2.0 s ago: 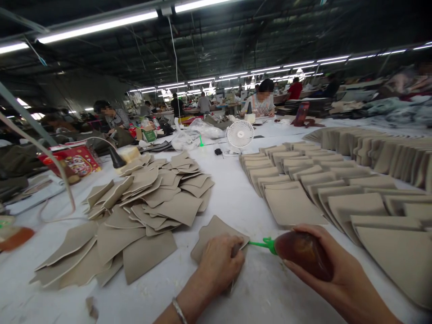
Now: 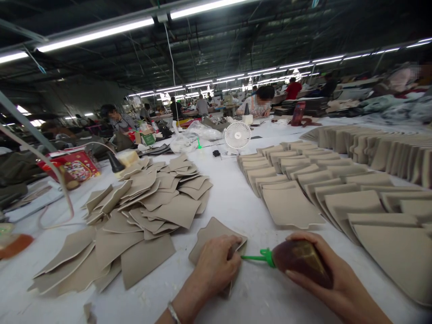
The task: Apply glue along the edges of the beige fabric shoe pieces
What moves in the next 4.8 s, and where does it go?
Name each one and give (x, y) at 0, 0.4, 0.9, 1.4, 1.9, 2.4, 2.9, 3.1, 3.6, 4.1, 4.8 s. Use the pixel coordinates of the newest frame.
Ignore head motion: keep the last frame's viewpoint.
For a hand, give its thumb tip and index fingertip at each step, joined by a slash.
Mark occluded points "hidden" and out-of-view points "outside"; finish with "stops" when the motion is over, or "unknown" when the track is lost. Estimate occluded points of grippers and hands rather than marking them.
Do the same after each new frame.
amber glue bottle with green nozzle: (300, 261) (301, 270) (298, 292) (300, 288) (301, 292) (301, 275) (299, 294) (302, 285) (304, 268) (307, 274) (301, 258)
right hand: (289, 266)/(292, 240) (290, 274)/(292, 249) (288, 289)/(289, 260) (288, 294)/(289, 264) (291, 291)/(292, 259) (290, 283)/(293, 255) (289, 297)/(291, 264) (290, 292)/(292, 261) (292, 277)/(297, 249) (295, 277)/(299, 249) (291, 264)/(295, 239)

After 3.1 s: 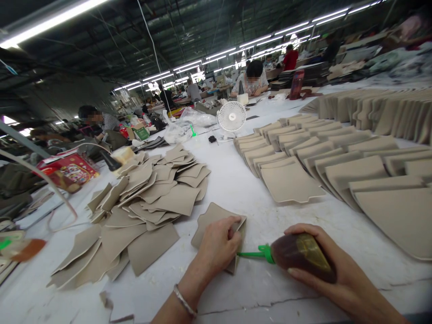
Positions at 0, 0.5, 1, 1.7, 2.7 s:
amber glue bottle with green nozzle: (300, 256) (302, 240) (305, 245) (299, 230) (299, 242)
right hand: (289, 263)/(291, 235) (291, 249)/(295, 223) (293, 249)/(297, 222) (289, 237)/(293, 213) (287, 251)/(290, 224)

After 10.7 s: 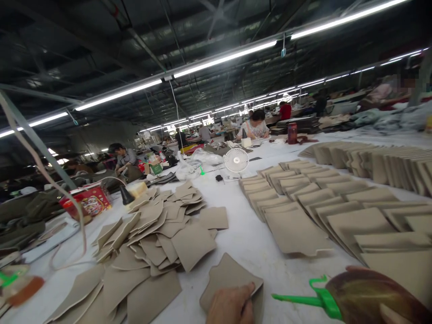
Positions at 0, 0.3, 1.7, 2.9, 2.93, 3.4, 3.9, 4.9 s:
amber glue bottle with green nozzle: hidden (363, 307) (321, 305) outside outside outside outside (330, 312)
small stack of beige fabric shoe pieces: (232, 291) (229, 294) (230, 298) (229, 300) (229, 301) (231, 300) stops
left hand: (247, 306)/(256, 292) (244, 299)/(258, 291) (250, 305)/(258, 302) (245, 309)/(255, 291) (245, 309)/(255, 290) (246, 310)/(255, 292) (248, 313)/(257, 289) (248, 308)/(258, 289)

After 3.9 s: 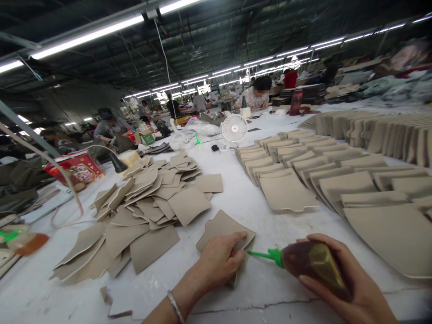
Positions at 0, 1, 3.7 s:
amber glue bottle with green nozzle: (314, 266) (315, 249) (310, 272)
right hand: (303, 266)/(309, 239) (302, 253)/(310, 229) (302, 269)/(307, 244)

